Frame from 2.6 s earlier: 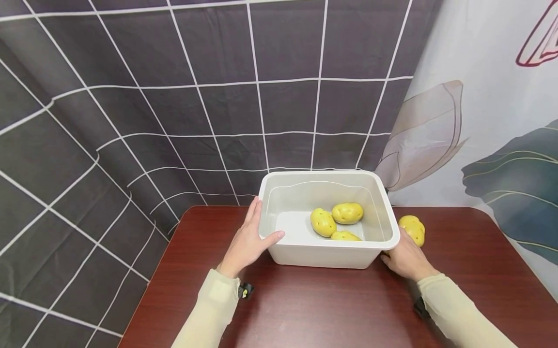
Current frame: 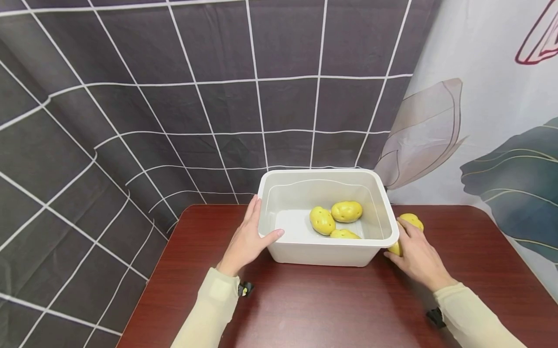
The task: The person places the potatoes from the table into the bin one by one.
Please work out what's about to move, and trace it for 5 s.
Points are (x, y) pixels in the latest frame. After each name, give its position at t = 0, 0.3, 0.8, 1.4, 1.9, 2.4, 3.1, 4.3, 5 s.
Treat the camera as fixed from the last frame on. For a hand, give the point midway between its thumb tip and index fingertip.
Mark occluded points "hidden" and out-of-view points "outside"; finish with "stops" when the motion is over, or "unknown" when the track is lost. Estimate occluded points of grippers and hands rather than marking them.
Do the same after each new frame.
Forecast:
yellow potato: (395, 247) (399, 244) (404, 240) (408, 237) (410, 234) (412, 232) (414, 227) (414, 218) (412, 214)
right hand: (394, 240) (398, 239) (402, 237) (409, 237) (411, 233) (413, 230) (415, 225) (414, 217) (414, 212)

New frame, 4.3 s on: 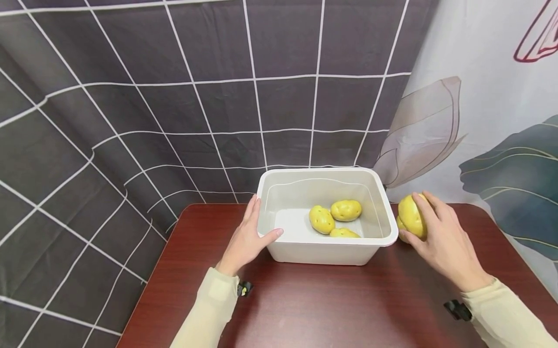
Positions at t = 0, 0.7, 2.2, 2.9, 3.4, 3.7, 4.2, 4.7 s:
yellow potato: (412, 217) (411, 212) (395, 204) (386, 204) (379, 203) (374, 205) (369, 206) (365, 207)
right hand: (413, 215) (413, 211) (394, 204) (385, 203) (378, 203) (374, 204) (367, 206) (364, 206)

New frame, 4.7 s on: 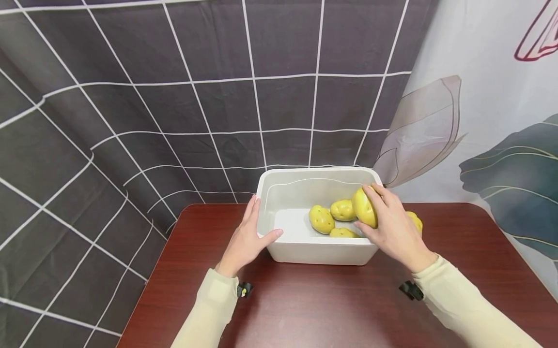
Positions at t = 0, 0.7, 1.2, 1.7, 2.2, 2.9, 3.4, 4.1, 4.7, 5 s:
yellow potato: (365, 207) (364, 208) (363, 211) (363, 211) (358, 232) stops
right hand: (364, 206) (362, 207) (361, 208) (361, 210) (362, 210) (372, 206) (389, 202) (405, 203) (413, 208) (412, 209)

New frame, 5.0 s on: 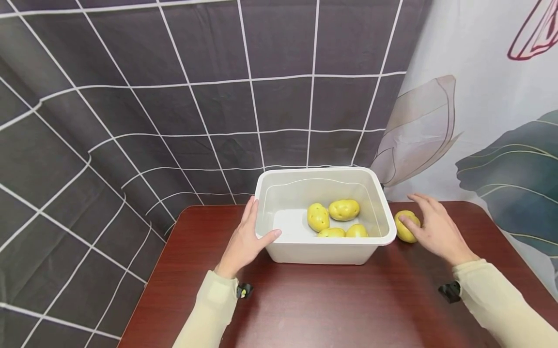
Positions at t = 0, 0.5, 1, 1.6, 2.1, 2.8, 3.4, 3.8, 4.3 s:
right hand: (410, 207) (407, 212) (407, 214) (407, 217) (406, 219) (407, 220) (407, 219) (408, 220) (411, 221)

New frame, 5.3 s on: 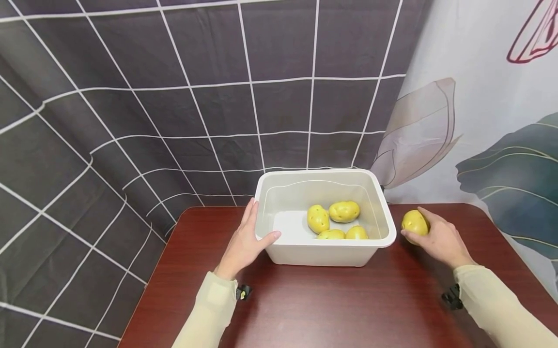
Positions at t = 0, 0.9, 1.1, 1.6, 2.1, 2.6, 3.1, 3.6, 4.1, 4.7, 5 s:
yellow potato: (415, 224) (416, 218) (416, 218) (417, 216) (418, 214) (418, 213) (416, 210) (413, 208) (411, 205) (407, 203) (403, 202)
right hand: (415, 221) (416, 215) (417, 214) (418, 212) (419, 210) (418, 209) (417, 207) (412, 205) (409, 203) (405, 201) (401, 199)

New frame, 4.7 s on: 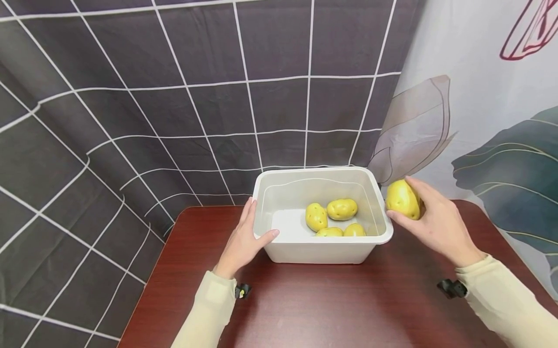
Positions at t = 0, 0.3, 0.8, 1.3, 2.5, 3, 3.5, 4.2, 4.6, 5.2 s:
yellow potato: (404, 200) (400, 198) (393, 197) (387, 194) (363, 184) (354, 189) (350, 192) (345, 199) (344, 202) (334, 217)
right hand: (401, 198) (398, 196) (393, 194) (385, 191) (363, 180) (354, 185) (349, 188) (344, 196) (344, 200) (346, 196)

